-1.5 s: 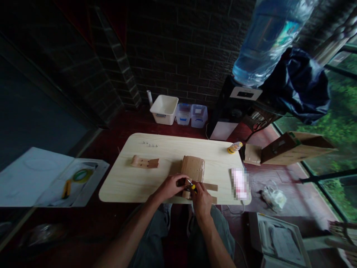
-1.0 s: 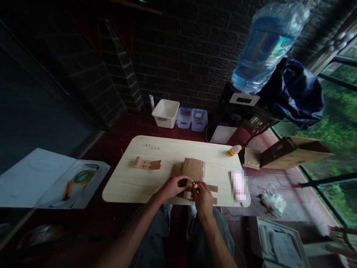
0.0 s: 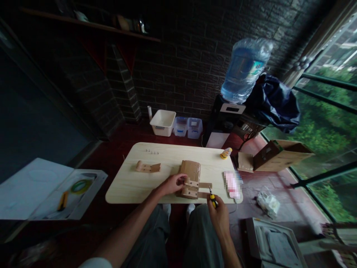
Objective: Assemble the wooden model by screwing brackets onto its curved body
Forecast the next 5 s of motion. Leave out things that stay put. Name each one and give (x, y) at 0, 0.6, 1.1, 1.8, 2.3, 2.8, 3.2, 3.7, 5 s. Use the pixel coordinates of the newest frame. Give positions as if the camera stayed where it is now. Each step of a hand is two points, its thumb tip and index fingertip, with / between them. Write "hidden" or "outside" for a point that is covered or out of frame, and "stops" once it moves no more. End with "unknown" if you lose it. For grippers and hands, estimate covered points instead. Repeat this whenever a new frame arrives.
curved wooden model body with brackets: (190, 177) (189, 182) (189, 177) (192, 180) (192, 188) (193, 191) (192, 190) (192, 190) (192, 198)
yellow and black screwdriver: (213, 199) (214, 174) (206, 168) (211, 184) (210, 193) (211, 197) (210, 198) (209, 199) (206, 205)
left hand: (183, 186)/(188, 177) (180, 195)/(178, 196) (172, 182)/(172, 182) (182, 183)/(182, 179) (183, 191)/(183, 184) (184, 195)/(183, 188) (185, 194)/(184, 188) (186, 193)/(186, 186) (186, 201)/(185, 195)
right hand: (209, 198)/(208, 200) (214, 176)/(212, 178) (204, 170)/(204, 174) (207, 185)/(205, 187) (208, 194)/(204, 196) (209, 198)/(205, 200) (207, 200)/(205, 193) (206, 200)/(206, 193) (203, 207)/(206, 198)

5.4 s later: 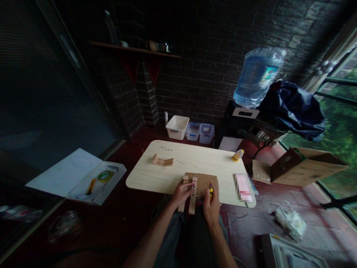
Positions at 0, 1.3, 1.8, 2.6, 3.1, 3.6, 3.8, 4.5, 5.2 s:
yellow and black screwdriver: (211, 191) (205, 177) (213, 178) (212, 180) (212, 180) (204, 178) (202, 179) stops
right hand: (209, 192)/(210, 183) (202, 181)/(200, 178) (212, 177)/(209, 179) (214, 179)/(210, 179) (214, 179)/(210, 180) (201, 182)/(199, 178) (199, 182)/(199, 179) (197, 183)/(197, 182) (198, 183)/(198, 182)

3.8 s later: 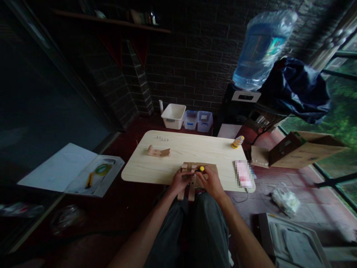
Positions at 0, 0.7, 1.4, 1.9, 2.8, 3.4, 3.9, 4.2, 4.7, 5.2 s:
yellow and black screwdriver: (200, 169) (198, 168) (197, 169) (197, 168) (193, 166) hidden hidden hidden hidden hidden

